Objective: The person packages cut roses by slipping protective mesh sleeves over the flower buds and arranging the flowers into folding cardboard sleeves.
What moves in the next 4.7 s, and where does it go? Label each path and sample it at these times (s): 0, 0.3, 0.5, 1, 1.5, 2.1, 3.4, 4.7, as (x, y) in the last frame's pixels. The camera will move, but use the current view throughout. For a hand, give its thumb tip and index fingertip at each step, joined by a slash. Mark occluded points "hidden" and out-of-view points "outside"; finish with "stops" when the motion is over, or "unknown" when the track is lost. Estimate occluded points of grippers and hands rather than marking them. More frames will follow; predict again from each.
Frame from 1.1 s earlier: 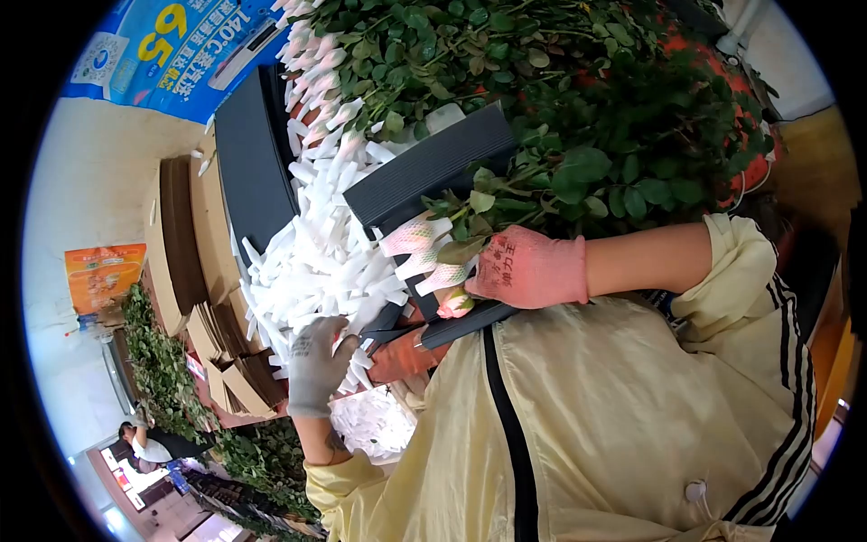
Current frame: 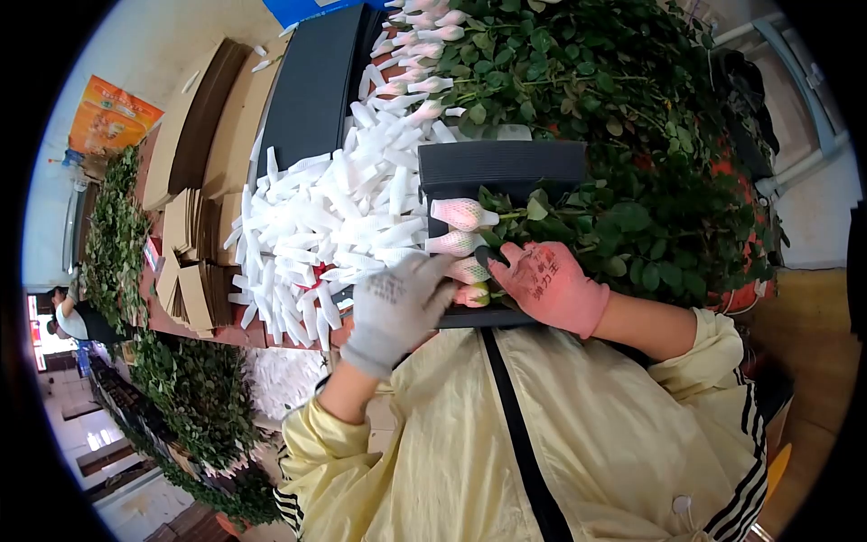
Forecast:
pink rose with leafy stem: (475, 295) (475, 295) (475, 295) (475, 295) (475, 295) (479, 293) (532, 289) (840, 306)
white mesh bud sleeve: (466, 271) (467, 271) (460, 271) (436, 288) (413, 303) (413, 303) (413, 303) hidden
left hand: (453, 294)/(452, 270) (434, 282)/(437, 270) (425, 280)/(425, 273) (480, 334)/(482, 302) (378, 326)/(370, 311) (463, 339)/(452, 309) (472, 307)/(463, 289) (497, 284)/(506, 250)
right hand: (513, 282)/(495, 260) (517, 281)/(499, 257) (517, 277)/(501, 254) (515, 278)/(503, 263) (518, 285)/(503, 261) (528, 292)/(503, 253) (540, 302)/(515, 266) unknown

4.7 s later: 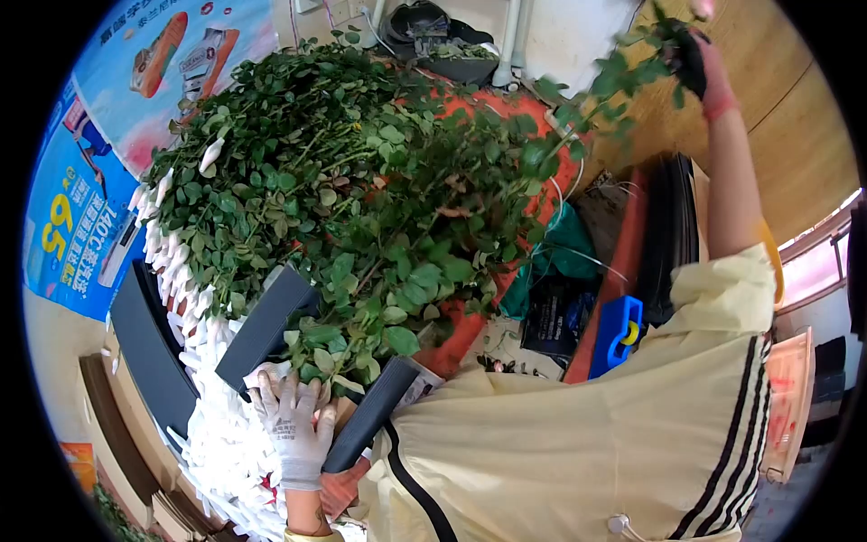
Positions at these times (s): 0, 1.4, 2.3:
pink rose with leafy stem: (634, 70) (544, 73) (618, 96)
right hand: (678, 43)/(670, 27) (542, 6)/(529, 11) (653, 48)/(635, 33)

